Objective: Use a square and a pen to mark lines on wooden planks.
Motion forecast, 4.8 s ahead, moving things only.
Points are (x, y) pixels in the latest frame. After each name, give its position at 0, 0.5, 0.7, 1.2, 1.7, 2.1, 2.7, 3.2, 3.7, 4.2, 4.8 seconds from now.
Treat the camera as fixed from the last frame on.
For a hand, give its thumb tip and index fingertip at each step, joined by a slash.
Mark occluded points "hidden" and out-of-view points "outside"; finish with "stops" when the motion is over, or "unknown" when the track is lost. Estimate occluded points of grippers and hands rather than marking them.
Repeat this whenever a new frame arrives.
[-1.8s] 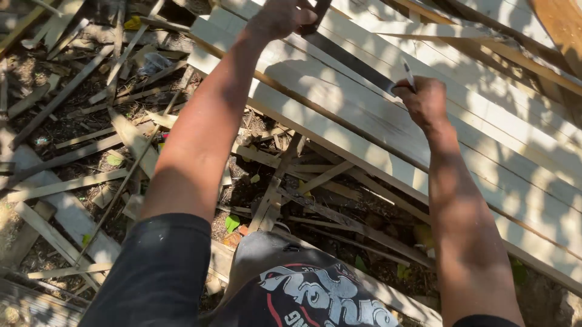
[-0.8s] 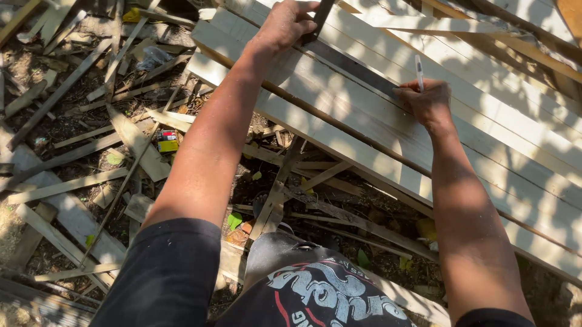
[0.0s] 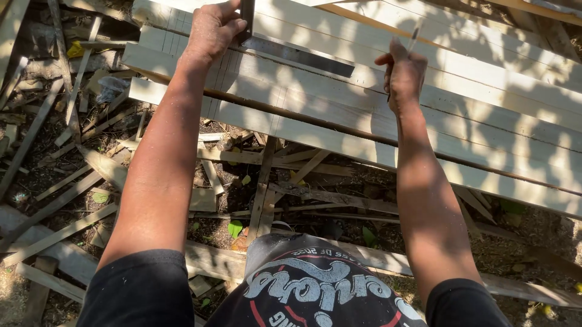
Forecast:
metal try square with dark handle: (280, 52) (281, 54) (282, 55) (282, 55) (280, 55) (286, 55) (285, 54) (284, 53) (284, 55) (285, 55) (348, 52)
white ballpoint pen: (412, 41) (387, 95) (386, 94) (387, 93) (390, 95) (390, 93) (391, 95) (391, 95) (390, 97) (389, 97) (378, 102)
left hand: (241, 24)/(247, 3) (243, 26)/(245, 3) (243, 26)/(247, 3) (244, 25)/(248, 5) (242, 26)/(246, 4) (247, 27)/(251, 4) (245, 26)/(247, 3) (244, 26)/(244, 3) (246, 27)/(244, 3) (245, 27)/(244, 5) (307, 25)/(315, 11)
right hand: (382, 47)/(374, 68) (366, 84)/(367, 84) (364, 85)/(365, 84) (366, 83)/(366, 85) (369, 84)/(370, 86) (368, 81)/(370, 84) (371, 82)/(373, 84) (371, 84)/(373, 86) (370, 84)/(371, 86) (368, 86)/(369, 87) (363, 88)/(365, 90)

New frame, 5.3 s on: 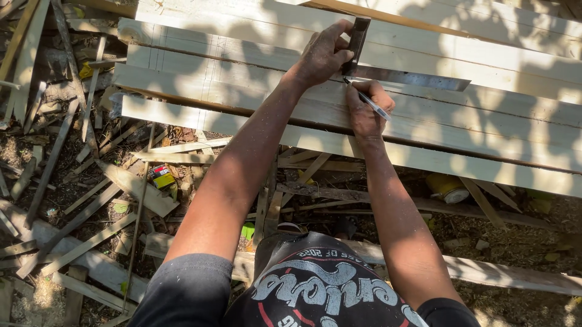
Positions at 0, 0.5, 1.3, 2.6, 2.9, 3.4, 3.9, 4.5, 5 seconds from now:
metal try square with dark handle: (387, 75) (389, 81) (378, 70) (382, 71) (382, 72) (383, 72) (376, 73) (471, 84) (502, 93)
white ballpoint pen: (368, 100) (368, 101) (472, 119) (473, 122) (473, 121) (472, 121) (475, 124) (501, 141) (502, 139)
left hand: (350, 50)/(356, 28) (352, 58)/(357, 41) (340, 50)/(346, 35) (344, 47)/(349, 31) (344, 49)/(349, 32) (345, 49)/(350, 31) (333, 65)/(333, 44) (429, 68)/(436, 48) (462, 73)/(469, 53)
right hand: (351, 85)/(355, 85) (350, 86)/(353, 84) (456, 99)/(460, 101) (459, 101)/(463, 105) (459, 100)/(463, 105) (460, 100)/(462, 104) (465, 104)/(467, 109) (486, 120)/(490, 121) (488, 120)/(490, 120)

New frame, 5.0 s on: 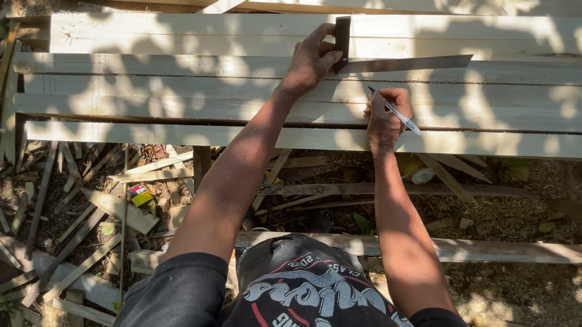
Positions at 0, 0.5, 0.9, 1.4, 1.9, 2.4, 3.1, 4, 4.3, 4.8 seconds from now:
metal try square with dark handle: (382, 65) (363, 75) (374, 69) (370, 74) (374, 72) (376, 75) (376, 75) (377, 65) (394, 48) (483, 62)
white ballpoint pen: (396, 111) (428, 115) (490, 100) (483, 98) (484, 102) (490, 105) (492, 105) (491, 105) (492, 103) (499, 114)
left hand: (339, 53)/(340, 33) (327, 59)/(330, 41) (332, 59)/(335, 39) (332, 62)/(334, 41) (333, 62)/(335, 42) (338, 58)/(342, 41) (338, 60)/(342, 42) (336, 60)/(337, 40) (350, 50)/(350, 32) (437, 53)/(443, 31)
right hand: (377, 95)/(380, 94) (419, 95)/(422, 96) (469, 84)/(471, 89) (462, 85)/(463, 91) (464, 88)/(466, 94) (473, 87)/(473, 94) (476, 87)/(475, 92) (471, 88)/(472, 96) (471, 87)/(473, 96) (483, 98)/(482, 102)

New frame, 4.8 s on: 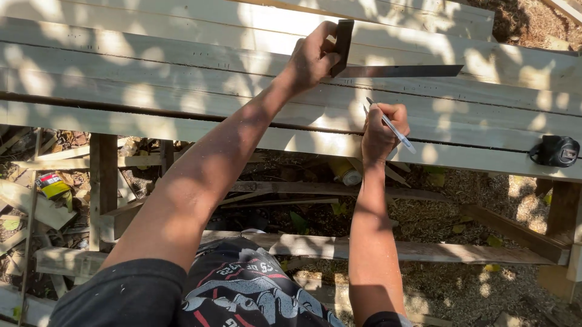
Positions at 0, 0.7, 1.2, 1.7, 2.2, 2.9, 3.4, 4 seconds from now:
metal try square with dark handle: (376, 71) (393, 82) (389, 90) (380, 61) (346, 71) (382, 84) (380, 86) (380, 90)
white ballpoint pen: (391, 125) (387, 125) (398, 129) (376, 119) (358, 110) (494, 128) (484, 127) (485, 130)
left hand: (334, 56)/(339, 35) (357, 61)/(362, 43) (365, 67)/(368, 43) (389, 69)/(387, 57) (323, 76)/(325, 45) (341, 68)/(349, 39) (340, 71)/(346, 41) (339, 75)/(344, 48)
right hand: (377, 108)/(377, 112) (375, 107)/(374, 110) (383, 111)/(383, 112) (408, 104)/(403, 113) (355, 97)/(358, 94) (475, 111)/(478, 114) (465, 107)/(469, 111) (466, 111)/(470, 114)

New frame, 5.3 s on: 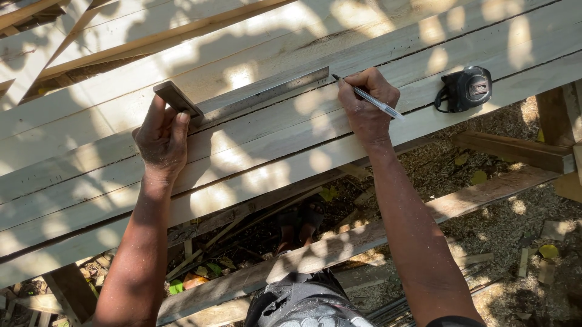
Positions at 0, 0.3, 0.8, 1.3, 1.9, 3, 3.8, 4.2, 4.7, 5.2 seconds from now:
metal try square with dark handle: (240, 105) (241, 107) (241, 105) (234, 102) (263, 71) (369, 42) (355, 39) stops
white ballpoint pen: (368, 97) (367, 99) (370, 100) (367, 98) (430, 147) (514, 58) (478, 31) (474, 32) (483, 28) (481, 31)
left hand: (182, 115)/(157, 91) (184, 116)/(158, 94) (185, 117)/(158, 94) (177, 115)/(151, 93) (211, 97)/(200, 75) (319, 38)/(317, 15) (310, 36)/(306, 11) (310, 35)/(307, 10) (308, 35)/(301, 10) (312, 32)/(306, 9)
right hand: (343, 80)/(349, 84) (340, 82)/(346, 85) (342, 84)/(347, 87) (341, 83)/(346, 86) (393, 142)/(394, 146) (502, 29)/(472, 34) (454, 19)/(455, 21) (453, 22)/(454, 24) (459, 18)/(461, 21) (457, 18)/(460, 23)

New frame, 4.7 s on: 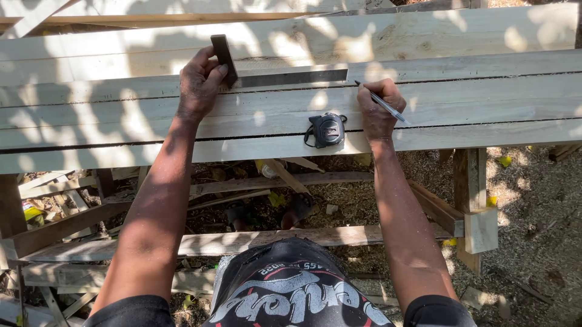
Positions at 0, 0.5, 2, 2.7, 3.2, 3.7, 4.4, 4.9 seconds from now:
metal try square with dark handle: (270, 79) (274, 79) (126, 175) (122, 183) (390, 62) (426, 60) (414, 59) (415, 62)
white ballpoint pen: (381, 102) (381, 103) (374, 95) (427, 116) (444, 122) (442, 124) (503, 95) (508, 94)
left hand: (224, 66)/(223, 45) (228, 65)/(228, 45) (112, 217)/(105, 212) (109, 232)/(94, 227) (339, 53)/(339, 31) (379, 46)/(384, 21) (373, 46)/(381, 24) (372, 49)/(378, 27)
right hand: (361, 87)/(365, 90) (361, 86)/(364, 91) (358, 85)/(356, 84) (414, 98)/(415, 93) (442, 103)/(442, 101) (442, 106)/(441, 103) (491, 77)/(491, 79) (494, 73)/(494, 76)

